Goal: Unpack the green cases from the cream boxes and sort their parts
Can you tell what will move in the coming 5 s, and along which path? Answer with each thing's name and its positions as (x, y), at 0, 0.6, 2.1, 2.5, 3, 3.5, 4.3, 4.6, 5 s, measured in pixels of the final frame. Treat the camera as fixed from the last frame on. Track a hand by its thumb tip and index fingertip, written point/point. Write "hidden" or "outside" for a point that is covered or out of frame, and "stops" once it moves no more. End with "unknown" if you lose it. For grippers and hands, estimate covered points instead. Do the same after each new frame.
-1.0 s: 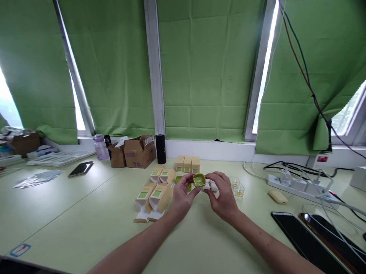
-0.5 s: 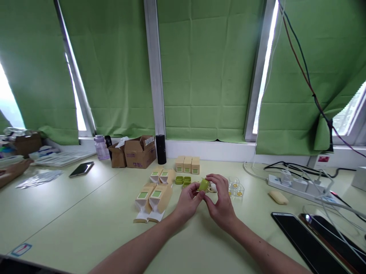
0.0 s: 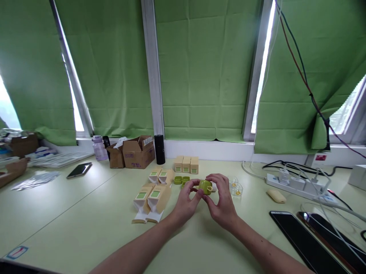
small gold ring fitting: (209, 188) (199, 185) (198, 187) (198, 188) (198, 186) (197, 186) hidden hidden hidden
left hand: (203, 189)/(202, 183) (199, 189)/(201, 183) (199, 188)/(200, 189) (199, 189)/(201, 190) (200, 189)/(200, 185) (202, 192)/(201, 178) (203, 195)/(205, 183) (203, 197)/(207, 186) (203, 196)/(207, 186)
right hand: (206, 193)/(207, 182) (205, 193)/(204, 180) (205, 196)/(203, 182) (205, 196)/(203, 183) (205, 191)/(204, 179) (208, 193)/(206, 177) (211, 191)/(204, 189) (212, 191)/(205, 191) (212, 190)/(207, 194)

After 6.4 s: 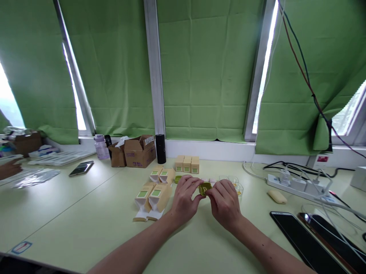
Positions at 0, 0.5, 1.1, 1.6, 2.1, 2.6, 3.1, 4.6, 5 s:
green square case lid: (205, 189) (196, 180) (186, 171) (186, 170) (190, 175) (189, 174) (178, 177) (178, 185) (179, 185)
small gold ring fitting: (205, 190) (204, 189) hidden hidden hidden (198, 186) stops
left hand: (201, 193)/(205, 182) (194, 185)/(194, 173) (186, 174)/(183, 169) (185, 173)/(183, 172) (188, 173)/(189, 179) (186, 171)/(188, 177) (176, 178)/(178, 184) (172, 185)/(175, 188) (173, 182)/(177, 183)
right hand: (211, 191)/(208, 197) (210, 189)/(208, 192) (197, 185)/(194, 187) (196, 186)/(195, 185) (196, 206)/(195, 206) stops

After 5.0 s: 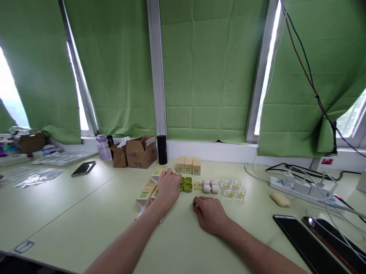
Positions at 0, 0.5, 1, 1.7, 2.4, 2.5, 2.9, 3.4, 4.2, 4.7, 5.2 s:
cream box with green label: (197, 167) (197, 167) (197, 167) (197, 168) (201, 192) (202, 194) (201, 195) (203, 196) (206, 196) (205, 191) (205, 188)
left hand: (175, 183)/(179, 185) (195, 201)/(194, 203) (196, 205)/(196, 205) (196, 205)/(196, 204) (188, 196)/(190, 198) (189, 195)/(191, 196) (192, 196)/(198, 189) (190, 192)/(195, 193) (201, 206)/(199, 188) (207, 200)/(200, 187) (203, 194)/(203, 188)
right hand: (199, 209)/(196, 209) (206, 190)/(203, 193) (205, 171)/(200, 166) (201, 170)/(199, 166) (207, 193)/(206, 181) (207, 198)/(205, 184) (208, 203)/(206, 189) (213, 197)/(211, 190) (217, 189)/(214, 185) (217, 186)/(215, 182) (213, 195)/(213, 181)

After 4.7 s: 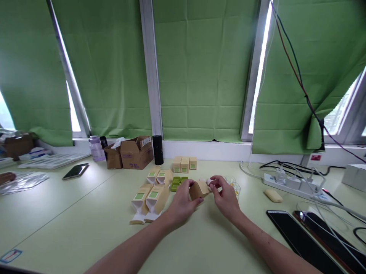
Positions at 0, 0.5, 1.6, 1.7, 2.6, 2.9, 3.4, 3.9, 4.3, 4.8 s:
left hand: (202, 198)/(196, 187) (198, 193)/(197, 187) (194, 193)/(197, 181) (195, 193)/(196, 180) (196, 195)/(195, 179) (196, 195)/(200, 180) (195, 195)/(197, 176) (194, 196)/(201, 178) (193, 194)/(197, 175) (193, 194)/(197, 176)
right hand: (212, 185)/(210, 181) (208, 194)/(208, 179) (211, 191)/(209, 180) (212, 189)/(210, 180) (221, 187)/(209, 179) (223, 187)/(211, 178) (220, 187)/(208, 178) (214, 187)/(208, 178) (211, 189)/(207, 185) (210, 194)/(202, 190)

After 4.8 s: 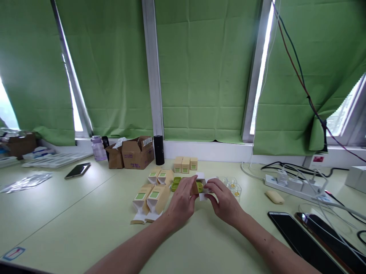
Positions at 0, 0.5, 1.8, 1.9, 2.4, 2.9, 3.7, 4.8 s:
cream box with green label: (197, 187) (201, 192) (198, 185) (198, 183) (190, 177) (187, 175) (190, 178) (198, 184)
green-lidded case with clear base: (200, 186) hidden (202, 197) (205, 194) (206, 206) (204, 199) (203, 202) (203, 206)
left hand: (194, 194)/(198, 176) (198, 197)/(205, 181) (194, 192)/(203, 179) (192, 189)/(201, 177) (186, 184)/(188, 168) (187, 179)/(181, 165) (183, 176)/(186, 171) (191, 180)/(194, 174)
right hand: (211, 194)/(203, 190) (206, 189)/(204, 191) (205, 188)/(208, 193) (207, 185)/(210, 190) (212, 204)/(210, 207) (208, 188)/(205, 190) (206, 193)/(203, 197) (203, 188)/(201, 186)

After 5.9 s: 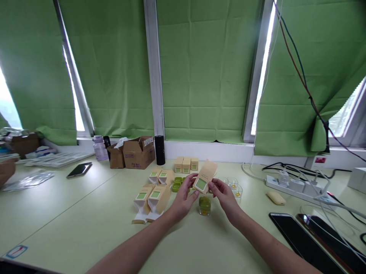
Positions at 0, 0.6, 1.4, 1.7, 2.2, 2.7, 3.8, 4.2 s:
cream box with green label: (204, 178) (203, 179) (205, 179) (205, 178) (208, 178) (208, 178) (208, 183) (207, 185)
left hand: (201, 191)/(199, 175) (200, 190)/(198, 176) (198, 198)/(199, 176) (200, 197)/(200, 176) (198, 189)/(198, 179) (194, 187)/(196, 177) (200, 190)/(200, 185) (199, 184)/(200, 190)

